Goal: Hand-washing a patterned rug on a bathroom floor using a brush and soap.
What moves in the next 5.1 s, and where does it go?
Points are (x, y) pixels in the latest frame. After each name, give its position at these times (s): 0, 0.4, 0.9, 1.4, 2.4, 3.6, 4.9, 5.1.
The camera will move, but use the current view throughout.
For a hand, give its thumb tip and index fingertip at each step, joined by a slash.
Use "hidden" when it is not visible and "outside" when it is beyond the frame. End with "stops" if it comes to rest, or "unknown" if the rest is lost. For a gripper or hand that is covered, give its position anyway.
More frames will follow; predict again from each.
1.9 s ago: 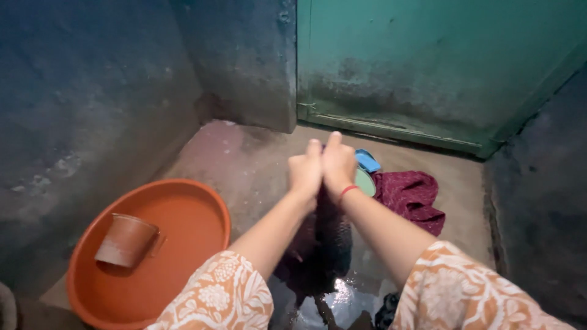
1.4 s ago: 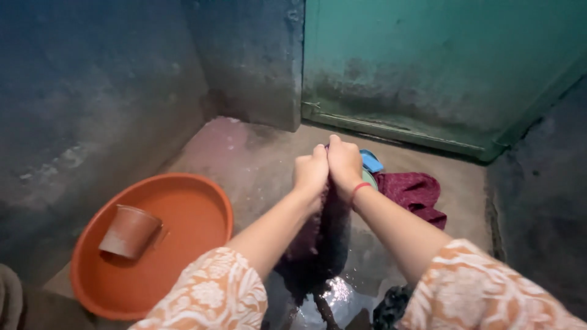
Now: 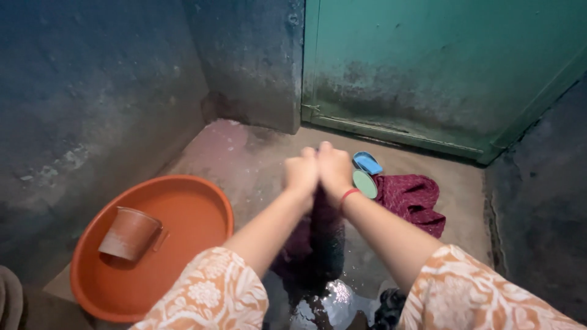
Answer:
wet purple and black knitted rug: (318, 220) (306, 219) (310, 218) (305, 219) (298, 217) (320, 220) (296, 218) (303, 216)
left hand: (308, 150)/(313, 164) (290, 146)/(297, 160) (294, 145)/(302, 156) (287, 145)/(296, 157) (279, 144)/(290, 154) (311, 151)/(321, 165) (278, 148)/(291, 158) (284, 145)/(297, 160)
right hand: (324, 142)/(317, 156) (308, 144)/(301, 156) (310, 141)/(303, 156) (300, 145)/(293, 158) (291, 138)/(288, 154) (329, 138)/(320, 157) (292, 144)/(287, 164) (314, 136)/(309, 154)

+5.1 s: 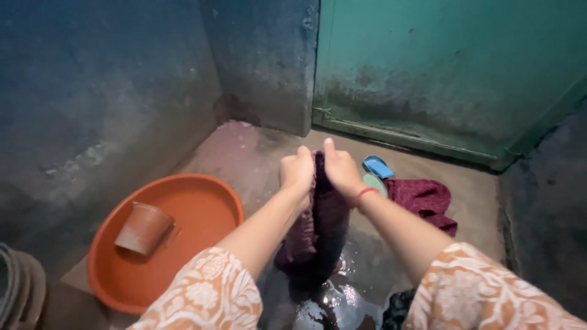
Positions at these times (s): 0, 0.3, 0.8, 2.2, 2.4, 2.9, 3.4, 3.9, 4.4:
wet purple and black knitted rug: (318, 218) (309, 204) (328, 205) (329, 228) (323, 220) (324, 224) (324, 224) (317, 224) (317, 224)
left hand: (302, 148)/(314, 162) (278, 139)/(290, 152) (318, 135)/(306, 144) (322, 148)/(333, 156) (314, 144)/(330, 147) (308, 144)/(325, 147) (307, 149)/(318, 160) (299, 149)/(312, 161) (297, 147)/(311, 159)
right hand: (331, 139)/(326, 157) (320, 203)/(324, 200) (335, 145)/(333, 150) (352, 143)/(338, 161) (342, 147)/(328, 161) (332, 146)/(323, 162) (334, 142)/(322, 158) stops

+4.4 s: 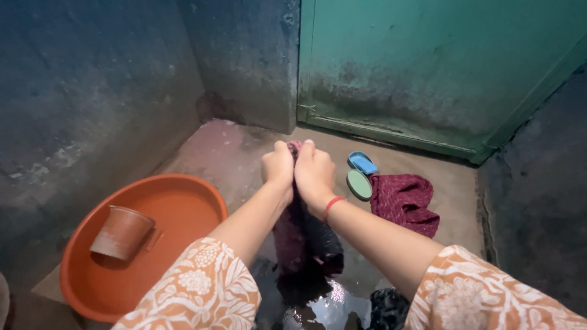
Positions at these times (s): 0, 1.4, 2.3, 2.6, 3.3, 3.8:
wet purple and black knitted rug: (303, 221) (308, 202) (315, 206) (315, 206) (316, 216) (316, 223)
left hand: (281, 144)/(296, 156) (292, 136)/(300, 159) (304, 147)/(302, 148) (293, 141)/(289, 146) (298, 141)/(304, 161) (312, 144)/(318, 160)
right hand: (313, 139)/(303, 152) (323, 142)/(321, 146) (332, 136)/(337, 141) (319, 141)/(327, 148) (320, 136)/(313, 157) (327, 136)/(314, 154)

